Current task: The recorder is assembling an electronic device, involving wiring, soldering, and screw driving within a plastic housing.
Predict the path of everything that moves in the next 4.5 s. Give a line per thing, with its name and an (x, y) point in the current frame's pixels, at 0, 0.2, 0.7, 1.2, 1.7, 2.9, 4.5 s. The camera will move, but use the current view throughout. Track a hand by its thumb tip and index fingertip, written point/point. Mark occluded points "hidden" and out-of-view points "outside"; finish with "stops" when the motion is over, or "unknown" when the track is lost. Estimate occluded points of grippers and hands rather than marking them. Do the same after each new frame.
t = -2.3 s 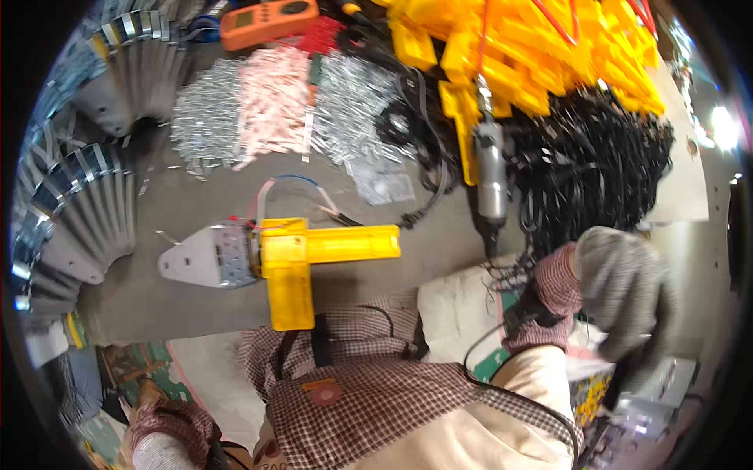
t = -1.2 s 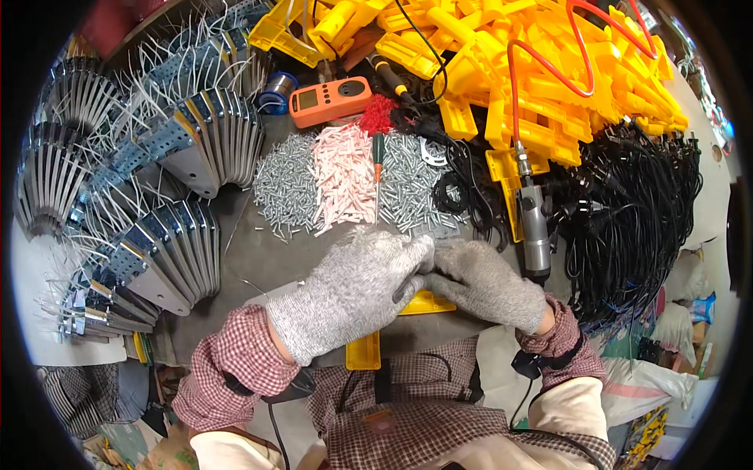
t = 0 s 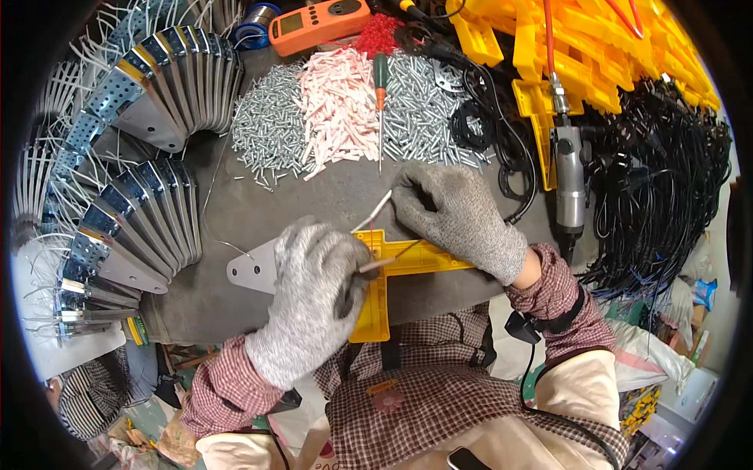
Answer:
yellow welder body with metal heating plate: (359, 263) (358, 264) (337, 254) (338, 254) (331, 254) (340, 319) (338, 257)
green and orange hand screwdriver: (380, 85) (380, 85) (392, 113) (407, 154) (432, 237) (419, 83) (419, 83)
black power cord with plug: (520, 182) (525, 184) hidden hidden hidden hidden (499, 146)
left hand: (352, 288)/(368, 260) (351, 266)/(365, 244) (361, 291)/(361, 263) (387, 299)/(375, 267) (388, 300)/(375, 268) (369, 251)/(351, 124) (411, 335)/(375, 279)
right hand: (400, 198)/(411, 192) (396, 199)/(406, 190) (381, 60)/(390, 43) (396, 160)/(396, 128) (394, 259)/(401, 234) (400, 161)/(427, 142) (417, 246)/(386, 234)

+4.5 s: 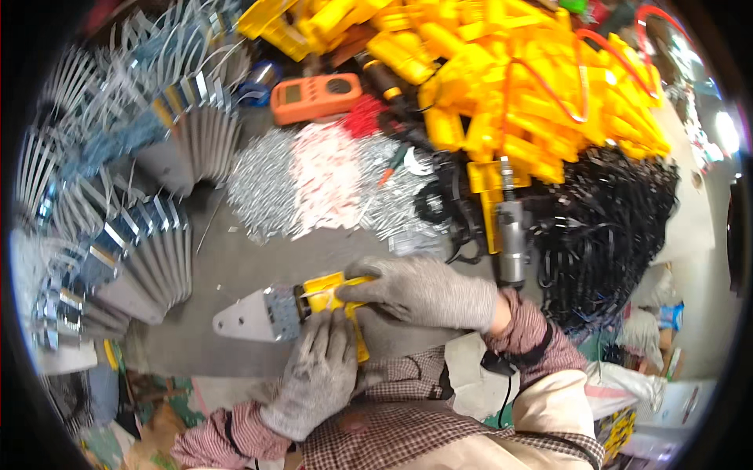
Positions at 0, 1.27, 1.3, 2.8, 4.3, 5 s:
yellow welder body with metal heating plate: (315, 305) (313, 298) (314, 299) (301, 320) stops
yellow plastic housing cover: hidden (455, 300) (437, 298) (333, 320) stops
left hand: (376, 373)/(344, 325) (366, 359)/(349, 321) (366, 360)/(350, 321) (233, 216)/(237, 196) (255, 201)/(250, 187) (388, 259)/(379, 244)
right hand: (381, 298)/(355, 288) (415, 265)/(413, 242) (403, 269)/(403, 243) (271, 186)/(274, 171) (269, 180)/(265, 169) (256, 182)/(241, 169)

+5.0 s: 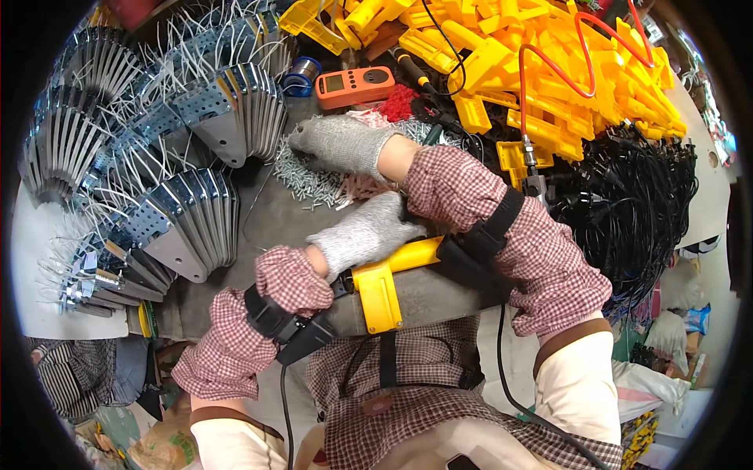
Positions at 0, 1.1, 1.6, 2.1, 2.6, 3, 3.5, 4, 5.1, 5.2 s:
yellow welder body with metal heating plate: (353, 282) (355, 262) (353, 268) (350, 272) (355, 275) (351, 274) (362, 270) (357, 268) (363, 257) (367, 251)
yellow plastic housing cover: (380, 282) (389, 289) (383, 274) (379, 276) (384, 276) (380, 274) (386, 301) (388, 306) (409, 293) (411, 289)
silver pneumatic screwdriver: (535, 188) (535, 188) (535, 188) (535, 188) (535, 188) (535, 188) (535, 188) (547, 209) (423, 360) (411, 378)
left hand: (429, 229)/(421, 219) (440, 269)/(456, 232) (310, 209)/(315, 185) (361, 233)/(370, 232) (367, 249)/(377, 242) (359, 245)/(373, 231) (429, 275)/(439, 233) (443, 267)/(442, 235) (434, 260)/(424, 244) (439, 254)/(431, 242)
right hand: (308, 161)/(294, 150) (451, 274)/(453, 259) (450, 271)/(450, 258) (446, 268)/(437, 239) (447, 270)/(439, 237) (444, 269)/(438, 238) (538, 240)/(569, 196) (592, 217)/(551, 165) (471, 409)/(389, 357) (417, 416)/(341, 363)

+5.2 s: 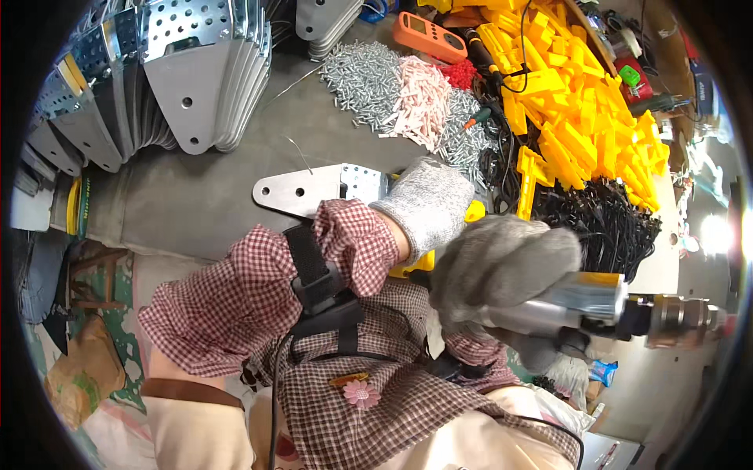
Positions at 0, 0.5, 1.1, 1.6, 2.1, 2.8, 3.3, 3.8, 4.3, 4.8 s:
yellow welder body with metal heating plate: (379, 194) (376, 199) (381, 221) (368, 230) (366, 226) (407, 237) (407, 237) (408, 237) (398, 242) (395, 225)
yellow plastic housing cover: (418, 247) (413, 253) (406, 238) (402, 246) (382, 254) (377, 244) (377, 244) (376, 244) stops
silver pneumatic screwdriver: (559, 305) (571, 299) (550, 159) (547, 211) (532, 219) stops
black power cord with plug: (504, 176) (504, 176) (504, 176) (504, 176) (529, 162) (259, 154) stops
left hand: (461, 219)/(449, 205) (455, 225)/(451, 206) (410, 225)/(404, 193) (397, 242)/(395, 195) (443, 235)/(440, 199) (445, 192)/(452, 186) (406, 176)/(418, 167) (422, 209)/(417, 206) (411, 225)/(397, 218) (396, 271)/(402, 214)
right hand: (517, 361)/(487, 291) (542, 353)/(546, 297) (489, 179)/(481, 96) (545, 206)/(553, 197) (538, 131)/(542, 127) (480, 194)/(478, 187) (477, 200)/(473, 185) (457, 236)/(450, 225) (445, 242)/(444, 227) (419, 251)/(418, 237)

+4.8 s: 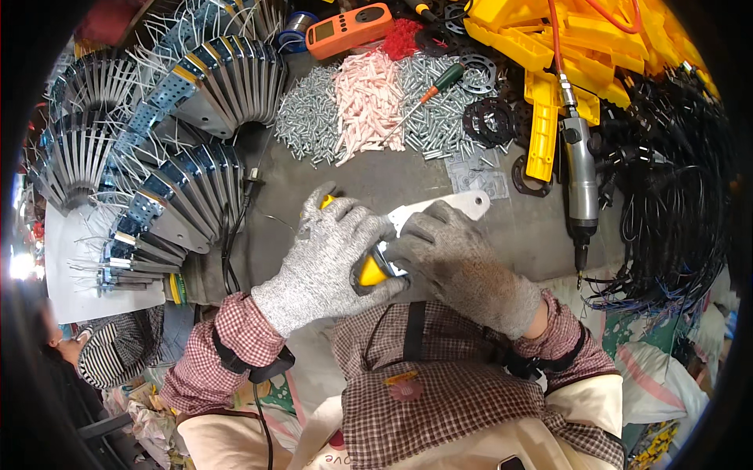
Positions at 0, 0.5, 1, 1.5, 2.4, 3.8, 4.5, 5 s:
silver pneumatic screwdriver: (579, 170) (579, 170) (579, 170) (579, 170) (579, 170) (504, 184) (496, 185) (501, 167)
left hand: (395, 289)/(385, 230) (387, 285)/(385, 219) (390, 288)/(387, 222) (397, 286)/(389, 219) (394, 275)/(375, 203) (393, 264)/(375, 229) (404, 270)/(379, 227) (382, 246)/(375, 224)
right hand: (411, 265)/(403, 251) (407, 274)/(403, 251) (406, 280)/(403, 255) (399, 281)/(393, 260) (381, 252)/(364, 235) (528, 150)/(518, 129) (513, 160)/(498, 143) (519, 134)/(506, 116)

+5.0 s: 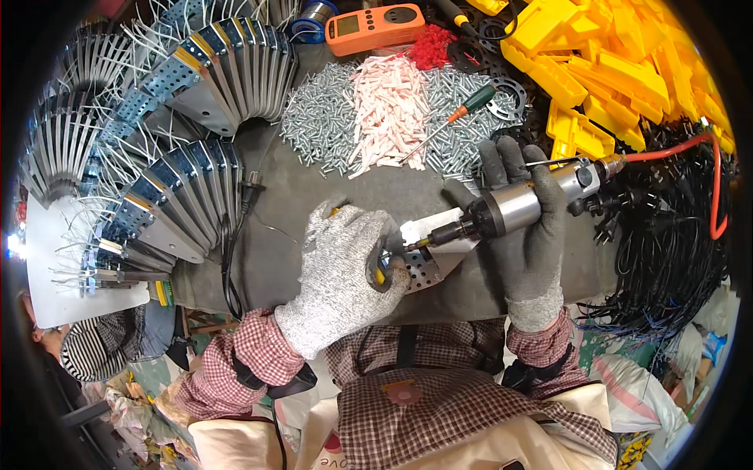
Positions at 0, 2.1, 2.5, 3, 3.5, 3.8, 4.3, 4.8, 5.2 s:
yellow welder body with metal heating plate: (398, 256) (398, 278) (399, 278) (398, 278) (400, 277) (397, 276) (395, 278) (395, 275) (472, 301)
yellow plastic housing cover: (379, 270) (372, 297) (375, 298) (376, 299) (379, 299) (375, 299) (373, 299) (374, 297) (441, 314)
silver pneumatic screwdriver: (524, 202) (526, 231) (527, 228) (527, 230) (524, 227) (538, 254) (531, 251) (532, 259) (606, 205)
left hand: (394, 268)/(389, 245) (353, 319)/(334, 275) (352, 324)/(334, 274) (349, 323)/(333, 276) (349, 319)/(332, 275) (339, 319)/(333, 273) (343, 319)/(331, 275) (339, 316)/(332, 274) (391, 351)/(411, 331)
right hand: (546, 173)/(533, 150) (547, 211)/(538, 181) (557, 208)/(547, 179) (557, 210)/(546, 179) (558, 218)/(547, 183) (565, 237)/(556, 200) (556, 232)/(539, 194) (557, 234)/(537, 202) (638, 180)/(660, 152)

